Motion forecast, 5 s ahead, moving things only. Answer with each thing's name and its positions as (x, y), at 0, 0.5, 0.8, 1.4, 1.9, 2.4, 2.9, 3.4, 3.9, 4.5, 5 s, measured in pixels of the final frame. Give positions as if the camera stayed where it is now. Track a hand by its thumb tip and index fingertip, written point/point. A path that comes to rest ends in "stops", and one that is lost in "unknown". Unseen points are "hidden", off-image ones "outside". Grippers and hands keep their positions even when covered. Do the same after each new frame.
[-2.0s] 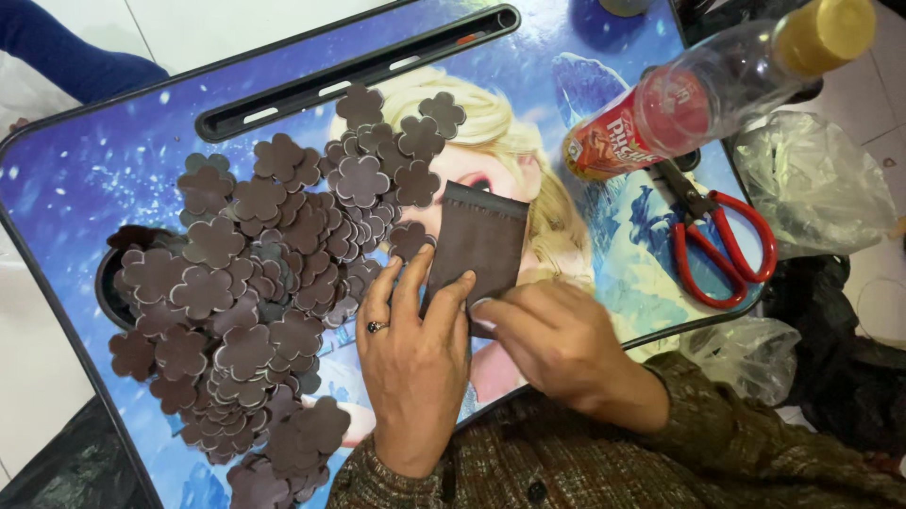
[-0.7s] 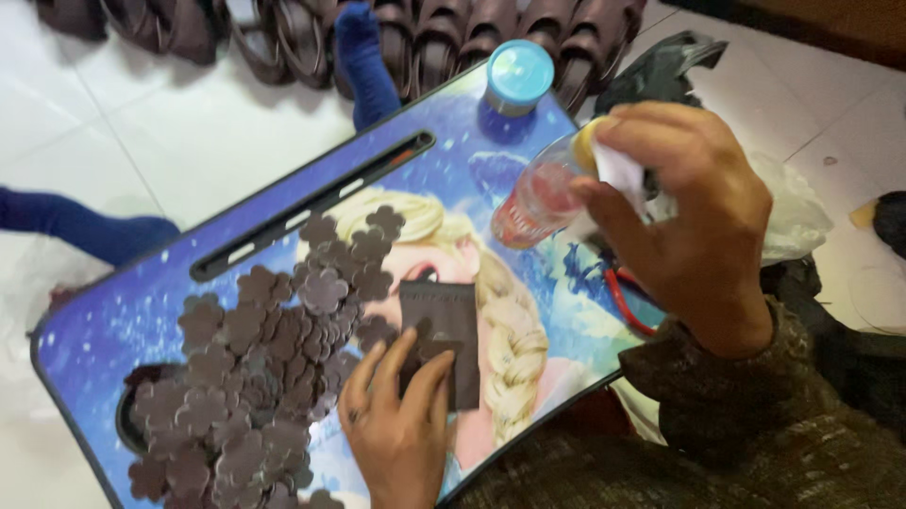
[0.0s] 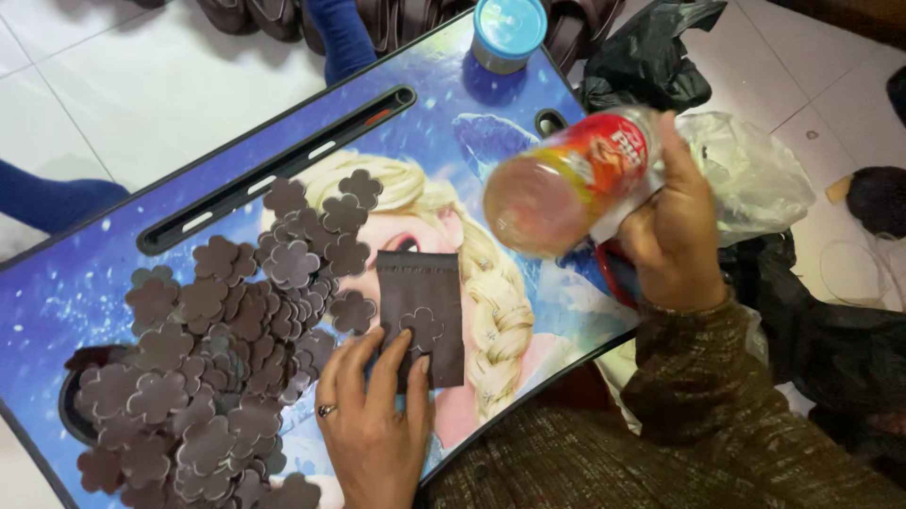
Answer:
plastic bottle with red label and yellow cap: (580, 173) (540, 121) (553, 112) stops
small white cloth: (623, 215) (620, 79) (541, 242) (423, 335) (435, 317) (451, 303) (461, 307) (449, 319) (456, 322) (440, 346) (461, 347)
brown leather flower cutout: (420, 329) (427, 325) (433, 322) (434, 335) (434, 329) (433, 325) (431, 326) (428, 328) (438, 331) stops
left hand: (420, 364)/(402, 336) (453, 378)/(431, 346) (461, 376)/(436, 340) (468, 368)/(436, 337) (468, 369)/(438, 337) (466, 371)/(436, 337) (463, 369)/(431, 333) (464, 372)/(433, 333) (427, 330)/(424, 313) stops
right hand: (676, 119)/(637, 120) (632, 105)/(647, 68) (531, 259)/(510, 241) (439, 318)/(427, 313) (447, 305)/(438, 296) (466, 310)/(457, 298) (473, 318)/(463, 309) (465, 317)/(455, 305) (469, 329)/(457, 312) (458, 351)/(442, 339) (476, 346)/(460, 336)

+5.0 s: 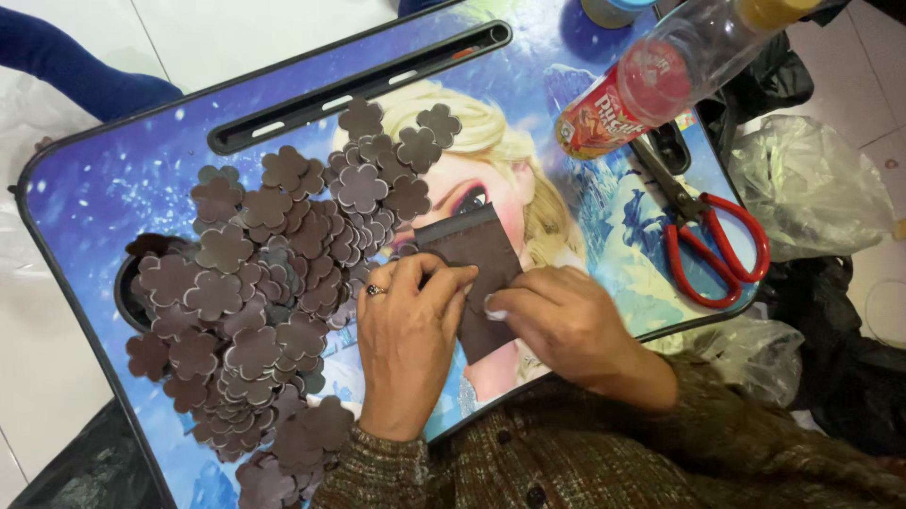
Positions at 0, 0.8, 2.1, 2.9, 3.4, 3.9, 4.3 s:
plastic bottle with red label and yellow cap: (671, 71) (671, 71) (671, 71) (639, 84) (680, 97) (665, 98) (642, 90)
small white cloth: (495, 311) (520, 268) (511, 249) (713, 39) (798, 92) (843, 84) (739, 105)
brown leather flower cutout: (481, 290) (485, 289) hidden hidden hidden (327, 416) (327, 416)
brown leather flower cutout: (409, 252) (409, 252) (409, 252) (399, 266) (423, 265) (460, 275) (494, 278)
left hand: (464, 295)/(469, 274) (463, 289)/(465, 270) (366, 372)/(350, 351) (400, 288)/(385, 266) (372, 281)/(386, 277) (434, 296)/(433, 285) (489, 319)/(483, 295)
right hand: (510, 314)/(497, 300) (525, 281)/(516, 269) (513, 248)/(508, 230) (726, 40)/(732, 4) (850, 35)/(825, 40) (800, 58)/(838, 49) (755, 89)/(767, 62)

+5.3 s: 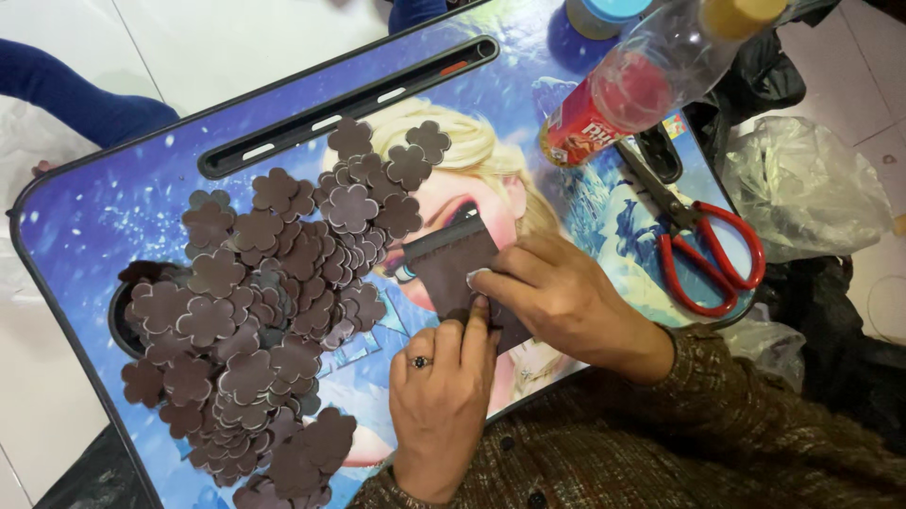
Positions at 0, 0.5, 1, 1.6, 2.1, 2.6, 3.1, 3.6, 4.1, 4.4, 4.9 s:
small white cloth: (476, 279) (484, 275) (512, 307) (497, 282) (514, 285) (480, 308) (487, 313) (507, 321) (504, 320) (530, 286) (492, 269)
left hand: (489, 340)/(474, 299) (492, 340)/(477, 300) (490, 342)/(479, 299) (492, 343)/(479, 297) (477, 327)/(478, 295) (470, 301)/(476, 280) (473, 303)/(477, 280) (472, 302)/(484, 262) (470, 307)/(489, 264) (464, 300)/(467, 263) (509, 351)/(494, 309)
right hand: (508, 298)/(481, 274) (506, 300)/(485, 273) (526, 316)/(514, 298) (511, 293)/(503, 276) (526, 295)/(515, 274) (505, 329)/(483, 306) (509, 335)/(485, 312) (518, 330)/(501, 312) (518, 323)/(508, 307) (540, 296)/(528, 278) (507, 280)/(494, 268)

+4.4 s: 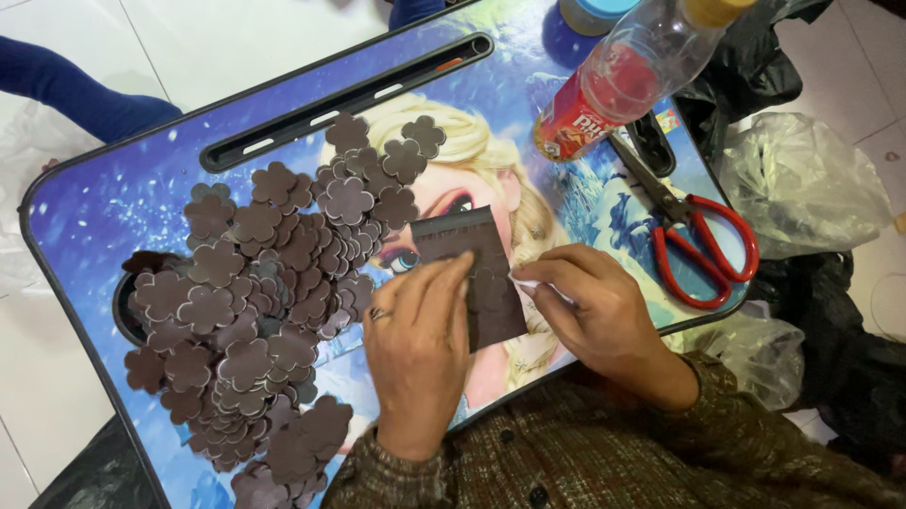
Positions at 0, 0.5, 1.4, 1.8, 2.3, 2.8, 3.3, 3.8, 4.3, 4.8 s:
plastic bottle with red label and yellow cap: (630, 76) (630, 76) (630, 76) (630, 76) (621, 87) (637, 141) (614, 117) (646, 112) stops
small white cloth: (527, 281) (490, 264) (519, 236) (784, 41) (700, 76) (682, 165) (699, 60) (500, 267) (490, 298) (482, 270)
brown leather flower cutout: (481, 290) (486, 287) (485, 286) (469, 291) (464, 289) (461, 287) (472, 287) stops
left hand: (461, 294)/(464, 257) (506, 346)/(491, 304) (506, 343)/(489, 305) (487, 313)/(477, 298) (474, 315)/(467, 294) (478, 314)/(443, 273) (463, 316)/(453, 271) (462, 314)/(452, 285) (468, 312)/(455, 284) (459, 313)/(456, 284)
right hand: (537, 291)/(525, 273) (504, 275)/(491, 263) (524, 243)/(513, 230) (776, 42)/(793, 21) (642, 92)/(706, 22) (742, 97)/(705, 96) (699, 95)/(721, 50) (529, 287)/(513, 257) (507, 317)/(491, 293) (494, 289)/(480, 267)

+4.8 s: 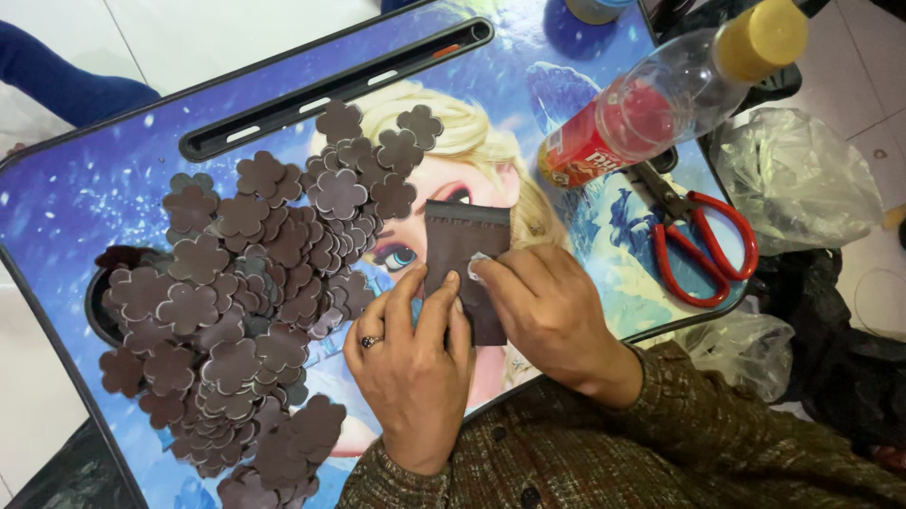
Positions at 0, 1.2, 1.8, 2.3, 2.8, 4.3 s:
small white cloth: (477, 266) (503, 270) (508, 261) (464, 296) (483, 260) (493, 314)
left hand: (453, 309)/(451, 280) (456, 296)/(432, 258) (484, 347)/(466, 309) (487, 343)/(466, 310) stops
right hand: (489, 285)/(476, 263) (507, 277)/(504, 264) (513, 272)/(508, 255) (479, 296)/(466, 278) (489, 273)/(487, 261) (510, 313)/(500, 297)

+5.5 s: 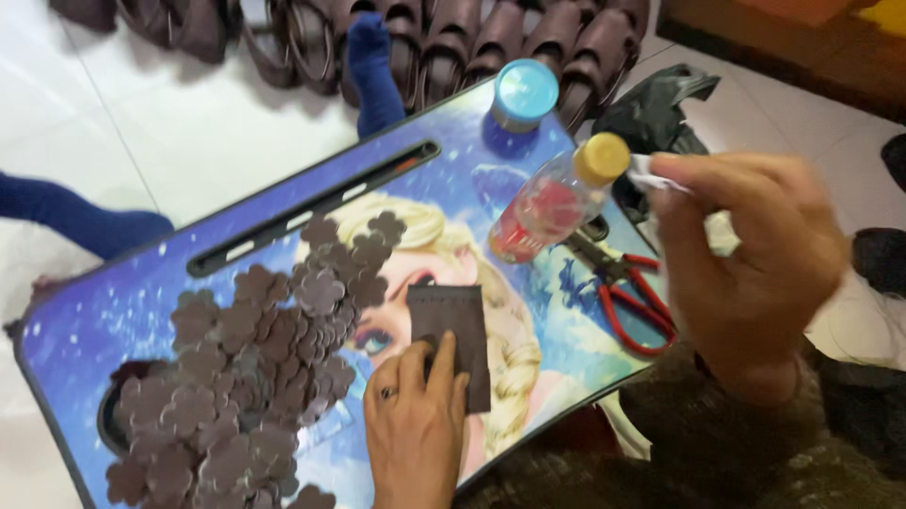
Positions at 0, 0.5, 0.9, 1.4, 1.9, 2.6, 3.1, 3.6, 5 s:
plastic bottle with red label and yellow cap: (552, 202) (557, 198) (631, 209) (616, 172) (569, 169) stops
small white cloth: (653, 174) (636, 178) (696, 161) (766, 141) (660, 162) (429, 372) (447, 364) (457, 345) (445, 358)
brown leather flower cutout: (450, 344) (442, 346) (442, 350) (432, 354) (424, 357) (432, 359) stops
left hand: (465, 378)/(446, 336) (455, 366)/(423, 358) (454, 368)/(416, 350) (465, 369)/(434, 358) (443, 373)/(404, 350) (415, 385)/(413, 351) (419, 378)/(414, 347) (424, 374)/(415, 348) (425, 371)/(403, 338)
right hand: (668, 188)/(667, 172) (584, 163)/(619, 138) (672, 154)/(648, 158) (707, 134)/(726, 117) (669, 146)/(660, 117) (451, 380)/(431, 363) (468, 385)/(446, 365) (479, 362)/(457, 342) (471, 381)/(445, 359)

